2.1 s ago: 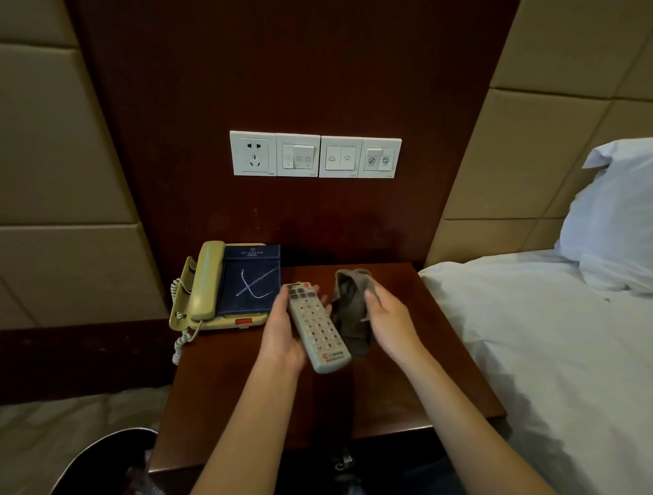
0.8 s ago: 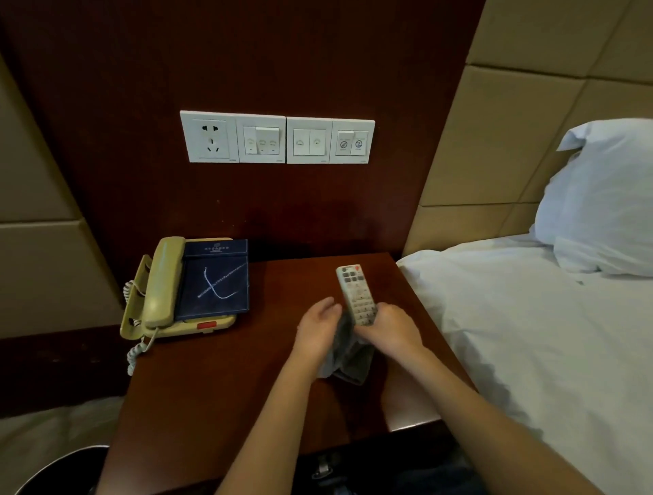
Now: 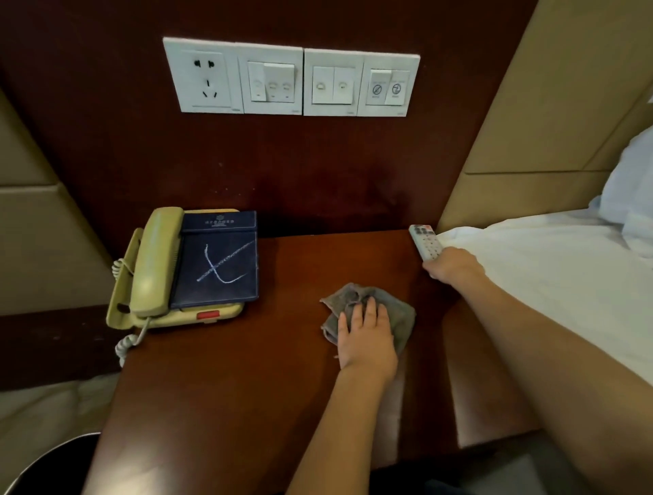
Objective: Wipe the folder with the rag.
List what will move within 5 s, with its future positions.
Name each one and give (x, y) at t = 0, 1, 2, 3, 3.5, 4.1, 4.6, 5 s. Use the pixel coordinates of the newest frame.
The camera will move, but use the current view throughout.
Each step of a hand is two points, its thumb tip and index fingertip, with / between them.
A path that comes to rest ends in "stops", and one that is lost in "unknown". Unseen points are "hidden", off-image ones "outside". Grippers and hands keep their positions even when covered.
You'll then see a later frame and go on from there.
gray rag: (368, 316) (199, 331) hidden hidden hidden hidden hidden hidden
left hand: (385, 329)/(379, 294) (173, 292)/(191, 290) unknown
right hand: (423, 263)/(440, 261) (246, 273)/(245, 281) unknown

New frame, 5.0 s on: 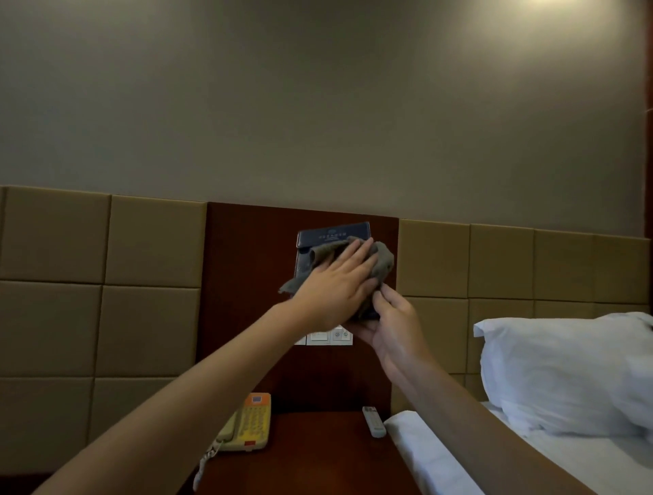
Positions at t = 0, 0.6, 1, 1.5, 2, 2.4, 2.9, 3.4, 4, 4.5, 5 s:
gray rag: (342, 264) (324, 207) (299, 245) (327, 240) (334, 245) (318, 259) (297, 251) (333, 269) (341, 306) (328, 288) (344, 368)
dark blue folder: (335, 263) (320, 291) (350, 295) (340, 298) (344, 300) (351, 297) (343, 300) (357, 279) (373, 279) (378, 281) (360, 289)
left hand: (373, 275)/(378, 245) (336, 216)/(319, 217) (331, 215)/(313, 230) (357, 232)/(357, 203) (373, 250)/(370, 213) (322, 265)/(318, 231) (354, 247)/(345, 209) (341, 250)/(320, 216) (400, 315)/(402, 273) (350, 255)/(337, 224) (317, 224)/(355, 239)
right hand: (372, 290)/(363, 270) (366, 280)/(350, 275) (386, 272)/(371, 279) (372, 269)/(358, 277) (380, 272)/(367, 288) (384, 276)/(372, 287) (374, 276)/(363, 292) (391, 265)/(377, 270) (407, 280)/(392, 281) (411, 272)/(398, 274) (394, 295)/(379, 296)

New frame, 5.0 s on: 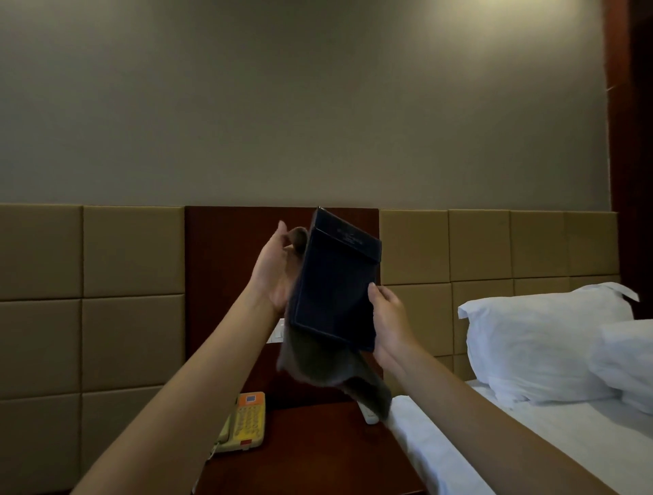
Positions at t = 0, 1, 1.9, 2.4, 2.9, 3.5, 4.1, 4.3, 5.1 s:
gray rag: (324, 359) (372, 378) (348, 268) (351, 284) (352, 285) (341, 266) (347, 272) (342, 294) (379, 261)
dark blue folder: (336, 281) (332, 312) (334, 307) (329, 315) (354, 335) (329, 298) (319, 279) (312, 273) (348, 295)
left hand: (288, 221)/(327, 232) (287, 282)/(272, 264) (317, 262)/(338, 262) (312, 274)/(333, 271) (332, 304)/(349, 293) (307, 264)/(323, 256) (308, 264)/(320, 249) (294, 264)/(302, 248) (319, 267)/(327, 249)
right hand: (369, 284)/(354, 286) (356, 307)/(349, 307) (329, 291)/(324, 263) (326, 297)/(330, 262) (333, 292)/(326, 258) (315, 276)/(317, 239) (314, 286)/(319, 246) (314, 294)/(322, 255) (360, 224)/(365, 207)

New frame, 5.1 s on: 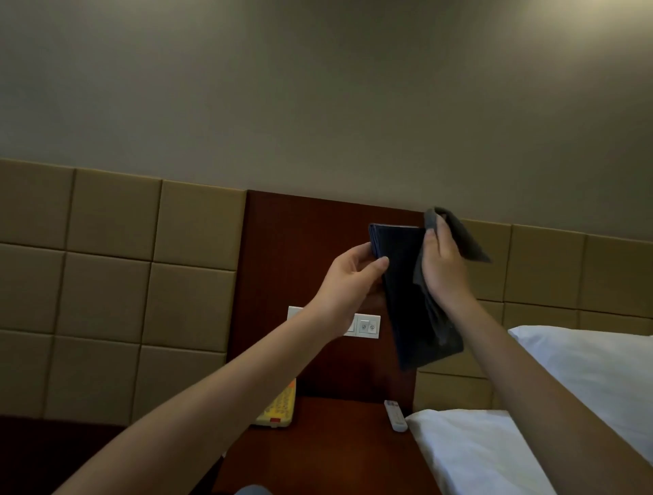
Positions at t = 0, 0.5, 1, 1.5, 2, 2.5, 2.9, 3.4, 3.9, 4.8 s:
gray rag: (443, 267) (420, 303) (423, 213) (425, 215) (452, 290) (446, 279) (431, 276) (413, 277) (397, 326) (447, 256)
dark blue folder: (411, 296) (391, 266) (377, 260) (369, 267) (422, 307) (425, 308) (412, 294) (385, 265) (375, 257) (396, 262)
left hand: (385, 263)/(395, 247) (367, 233)/(376, 216) (363, 216)/(374, 200) (348, 221)/(357, 211) (390, 253)/(407, 244) (389, 255)/(407, 244) (377, 247)/(391, 234) (355, 228)/(359, 213) (339, 223)/(341, 209) (352, 236)/(339, 241)
right hand: (430, 227)/(435, 210) (414, 218)/(427, 202) (372, 211)/(383, 180) (388, 213)/(392, 189) (433, 211)/(431, 251) (418, 210)/(418, 234) (436, 209)/(427, 229) (428, 222)/(417, 234) (425, 261)/(408, 274) (441, 228)/(451, 216)

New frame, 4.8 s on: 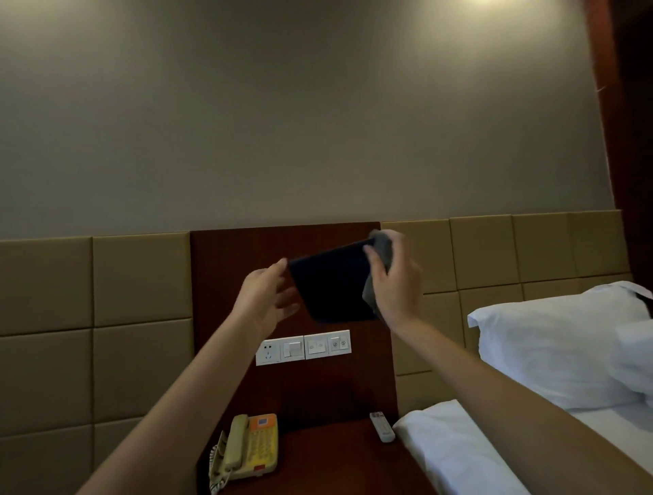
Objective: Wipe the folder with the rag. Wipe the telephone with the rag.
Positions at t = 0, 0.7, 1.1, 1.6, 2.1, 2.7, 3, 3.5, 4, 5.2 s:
gray rag: (377, 267) (365, 277) (366, 309) (356, 283) (407, 276) (376, 262) (366, 275) (368, 283) (394, 438) (410, 476)
dark blue folder: (335, 282) (318, 283) (325, 284) (325, 292) (345, 284) (356, 294) (331, 281) (331, 283) (318, 402) (355, 444)
left hand: (288, 265)/(279, 271) (294, 286)/(296, 281) (307, 278)/(315, 273) (304, 282)/(322, 279) (307, 274)/(322, 270) (322, 281)/(336, 276) (309, 275)/(321, 270) (301, 274)/(314, 269) (291, 399)/(293, 397) (336, 434)/(334, 436)
right hand: (366, 243)/(375, 230) (368, 264)/(367, 276) (349, 266)/(342, 267) (331, 293)/(316, 269) (421, 234)/(420, 232) (360, 242)/(352, 223) (335, 281)/(323, 253) (365, 273)/(366, 255) (377, 404)/(380, 397) (381, 473)/(379, 456)

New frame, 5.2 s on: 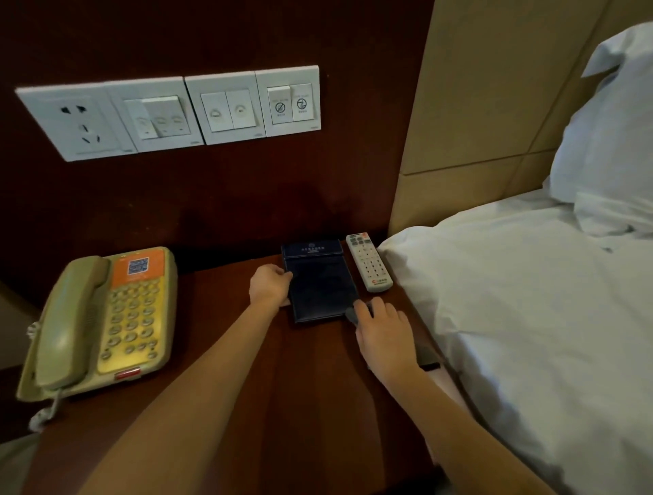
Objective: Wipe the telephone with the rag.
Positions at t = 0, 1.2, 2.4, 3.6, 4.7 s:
gray rag: (413, 348) (376, 353) (35, 359) (66, 295) (85, 269)
dark blue folder: (319, 281) (330, 265) stops
left hand: (288, 272)/(284, 272) (275, 329)/(280, 317) (58, 398)/(21, 381) (59, 365)/(51, 342) (63, 361)/(61, 341)
right hand: (363, 337)/(363, 314) (337, 360)/(323, 325) (51, 375)/(39, 353) (62, 296)/(49, 277) (93, 270)/(73, 252)

